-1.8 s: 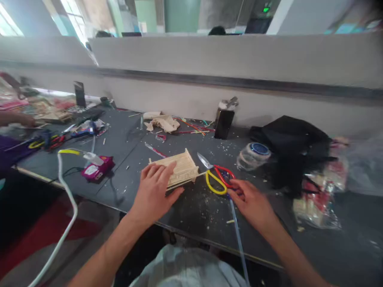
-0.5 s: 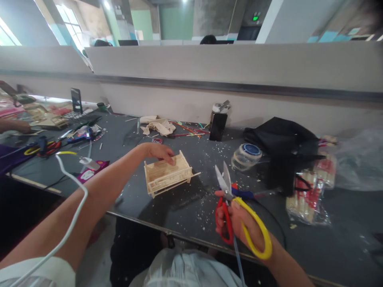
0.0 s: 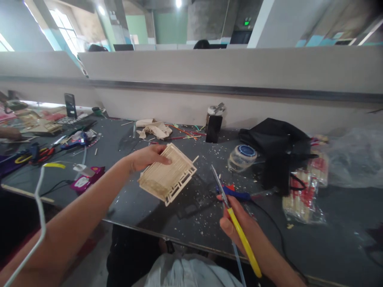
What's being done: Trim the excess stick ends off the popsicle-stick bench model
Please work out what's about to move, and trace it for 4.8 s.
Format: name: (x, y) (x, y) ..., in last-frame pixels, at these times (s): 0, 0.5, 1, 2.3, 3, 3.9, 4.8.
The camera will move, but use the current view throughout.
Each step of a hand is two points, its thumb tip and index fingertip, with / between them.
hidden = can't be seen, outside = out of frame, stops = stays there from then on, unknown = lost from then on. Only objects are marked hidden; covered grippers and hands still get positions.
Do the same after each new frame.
wooden stick bench model: (168, 174) (177, 179) (179, 198) (184, 202) (180, 197) (182, 199) (164, 187)
red and yellow handled scissors: (230, 212) (225, 207) (225, 207) (229, 207) (226, 203) (226, 202) (202, 205)
left hand: (172, 165)/(177, 159) (163, 192)/(164, 190) (164, 209)/(177, 202) (176, 220)/(185, 211) (168, 212)/(180, 205) (171, 211)/(186, 203) (166, 185)/(172, 188)
right hand: (219, 216)/(219, 197) (215, 208)/(220, 186) (222, 209)/(217, 187) (231, 208)/(221, 189) (227, 202)/(219, 182) (229, 201)/(219, 182) (199, 202)/(196, 199)

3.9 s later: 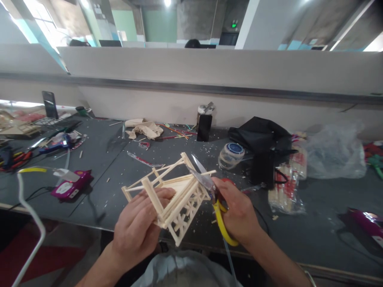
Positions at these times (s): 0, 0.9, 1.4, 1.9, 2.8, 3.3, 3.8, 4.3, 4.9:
wooden stick bench model: (170, 199) (152, 189) (153, 183) (150, 193) (147, 195) (143, 180) (149, 180) stops
red and yellow handled scissors: (215, 199) (193, 204) (193, 202) (197, 207) (197, 211) (198, 199) (200, 204) (198, 209) (198, 209)
left hand: (159, 213)/(174, 204) (154, 186)/(161, 189) (153, 175)/(155, 180) (156, 176)/(155, 175) (163, 178)/(167, 171) (155, 166)/(164, 157) (155, 168)/(163, 163) (148, 160)/(148, 161) (138, 209)/(139, 202)
right hand: (218, 198)/(208, 180) (190, 201)/(187, 198) (188, 200)/(184, 195) (192, 204)/(185, 192) (191, 204)/(185, 196) (191, 197)/(188, 193) (204, 196)/(202, 190) (183, 175)/(177, 163) (177, 176)/(172, 167)

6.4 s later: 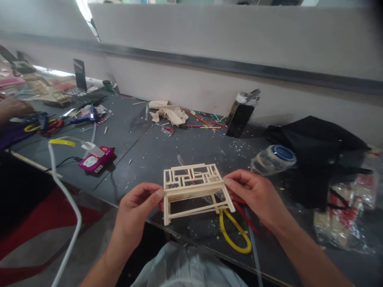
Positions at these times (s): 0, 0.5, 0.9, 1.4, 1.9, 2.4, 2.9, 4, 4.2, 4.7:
wooden stick bench model: (195, 191) (194, 192) (194, 197) (196, 202) (196, 200) (196, 201) (196, 198) (180, 161) stops
left hand: (164, 192)/(163, 192) (157, 201)/(159, 191) (158, 207)/(158, 199) (159, 211)/(160, 205) (156, 209)/(155, 199) (161, 212)/(162, 204) (150, 201)/(148, 188) (167, 174)/(169, 171) (169, 175)/(171, 168) (177, 172)/(178, 172)
right hand: (224, 179)/(223, 183) (232, 185)/(224, 181) (232, 191)/(225, 187) (232, 193)/(226, 193) (231, 194)/(227, 190) (231, 193)/(227, 196) (236, 193)/(230, 187) (211, 172)/(209, 162) (207, 177)/(204, 174) (187, 169)/(186, 170)

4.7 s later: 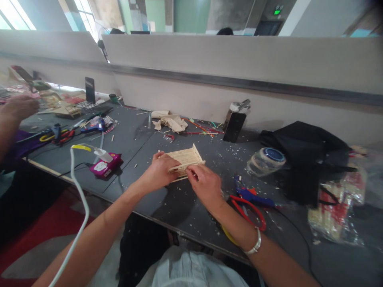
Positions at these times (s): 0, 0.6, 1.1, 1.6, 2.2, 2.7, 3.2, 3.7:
wooden stick bench model: (183, 163) (183, 164) (188, 159) (210, 173) (213, 183) (183, 155) (170, 157) (175, 160)
left hand: (179, 172)/(180, 173) (184, 171)/(184, 171) (191, 153)/(190, 154) (214, 169)/(210, 165) (221, 187)/(214, 180) (192, 167)/(194, 170) (184, 154)/(184, 150) (164, 171)/(161, 158)
right hand: (189, 169)/(188, 171) (212, 175)/(217, 189) (212, 178)/(208, 175) (225, 169)/(220, 166) (238, 176)/(239, 183) (235, 190)/(238, 206) (308, 183)/(343, 182) (288, 176)/(328, 174)

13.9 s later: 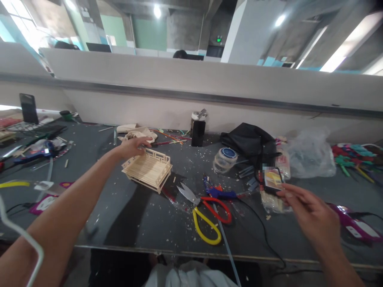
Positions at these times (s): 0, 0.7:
thin wooden stick: (276, 190) (268, 188)
left hand: (144, 151)/(150, 139) (143, 156)/(144, 153)
right hand: (285, 191)/(282, 184) (273, 189)/(270, 181)

